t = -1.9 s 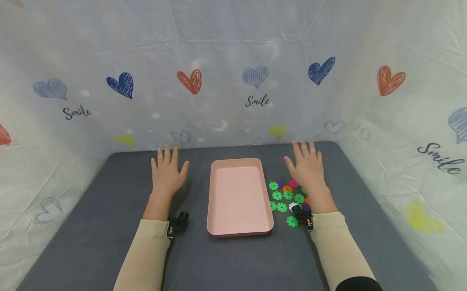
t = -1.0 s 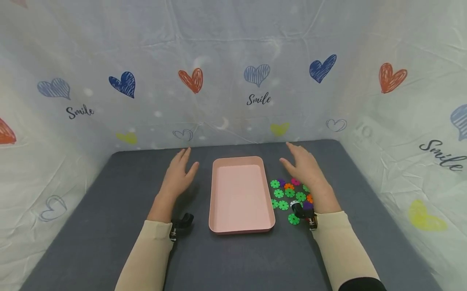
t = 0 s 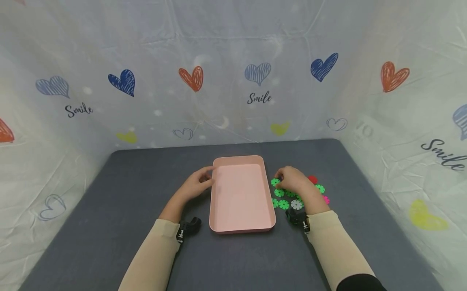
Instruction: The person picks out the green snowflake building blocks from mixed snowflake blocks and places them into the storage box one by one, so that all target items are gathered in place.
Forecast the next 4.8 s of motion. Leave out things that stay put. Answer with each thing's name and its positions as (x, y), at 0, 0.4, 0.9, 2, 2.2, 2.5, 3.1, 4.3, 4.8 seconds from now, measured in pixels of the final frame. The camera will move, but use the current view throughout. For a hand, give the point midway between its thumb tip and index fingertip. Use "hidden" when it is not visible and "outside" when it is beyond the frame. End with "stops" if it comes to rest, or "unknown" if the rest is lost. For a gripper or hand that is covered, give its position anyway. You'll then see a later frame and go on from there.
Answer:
green snowflake block: (276, 183) (279, 172) (251, 176) (220, 226) stops
green snowflake block: (279, 192) (279, 192) (279, 192) (279, 192) (279, 192) (279, 192) (278, 192) (220, 210) (220, 214)
right hand: (273, 183) (273, 174) (247, 178) (220, 226) (223, 215) (244, 185) (278, 194) (219, 213) (224, 200)

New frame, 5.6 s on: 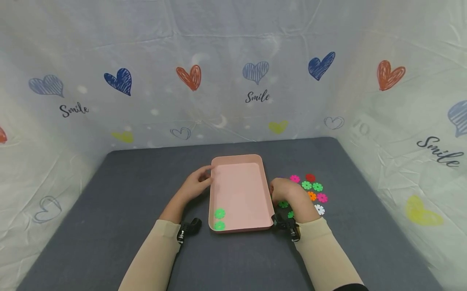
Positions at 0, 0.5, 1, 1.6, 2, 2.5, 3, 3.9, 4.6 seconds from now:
green snowflake block: (270, 192) (263, 175) (222, 197) (220, 202) stops
green snowflake block: (289, 191) (289, 191) (289, 191) (289, 191) (289, 191) (287, 187) (263, 184) (222, 178) (219, 191)
right hand: (272, 201) (257, 180) (219, 199) (217, 201) (232, 185) (285, 191) (281, 184) (221, 178) (224, 180)

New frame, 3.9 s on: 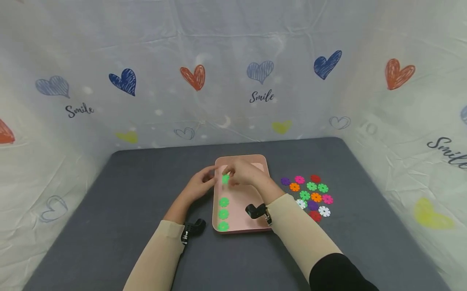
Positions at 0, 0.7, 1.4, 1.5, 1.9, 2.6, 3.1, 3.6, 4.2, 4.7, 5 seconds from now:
green snowflake block: (225, 179) (223, 192) stops
green snowflake block: (312, 186) (312, 186) (310, 185) (310, 185) (308, 181) (245, 165) (226, 181) stops
green snowflake block: (323, 188) (323, 188) (323, 188) (323, 188) (323, 188) (323, 188) (323, 188) (323, 188) (323, 188) (319, 185) (319, 178)
right hand: (225, 178) (227, 181) (304, 183) (308, 186) (309, 184) (241, 167) (224, 182) (229, 172) (312, 181) (319, 190) (316, 182)

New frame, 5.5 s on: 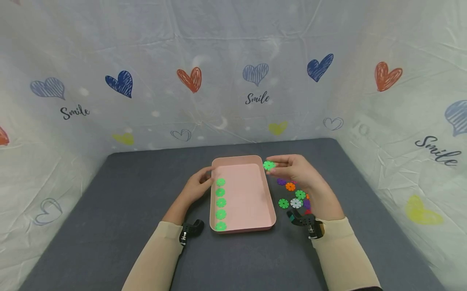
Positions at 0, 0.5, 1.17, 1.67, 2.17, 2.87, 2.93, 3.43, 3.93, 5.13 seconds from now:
green snowflake block: (269, 166) (234, 209) (233, 225) stops
green snowflake block: (284, 204) (284, 204) (283, 203) (282, 202) (271, 177) (233, 211) stops
green snowflake block: (300, 195) (300, 195) (300, 195) (300, 195) (300, 195) (300, 195) (300, 195) hidden hidden (234, 190)
white snowflake block: (296, 203) (296, 203) (296, 203) (296, 203) (296, 203) (296, 203) (296, 203) (296, 203) hidden (286, 185)
right hand: (267, 166) (232, 210) (242, 203) (282, 203) (267, 180) (232, 216) (232, 217) (266, 186) unknown

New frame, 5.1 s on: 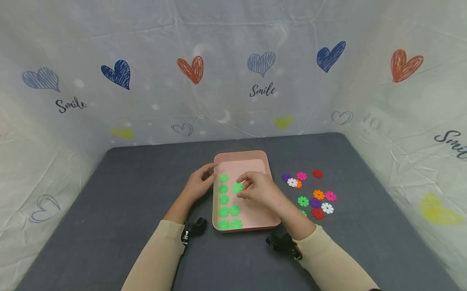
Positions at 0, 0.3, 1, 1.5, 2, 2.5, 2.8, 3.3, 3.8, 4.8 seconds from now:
green snowflake block: (238, 188) (239, 195) (235, 200) stops
green snowflake block: (303, 201) (303, 201) (303, 201) (303, 201) (285, 186) (267, 170) (242, 169) (232, 187) stops
green snowflake block: (303, 214) (303, 214) hidden hidden hidden hidden hidden hidden hidden (297, 203)
right hand: (237, 189) (237, 196) (247, 185) (296, 194) unknown

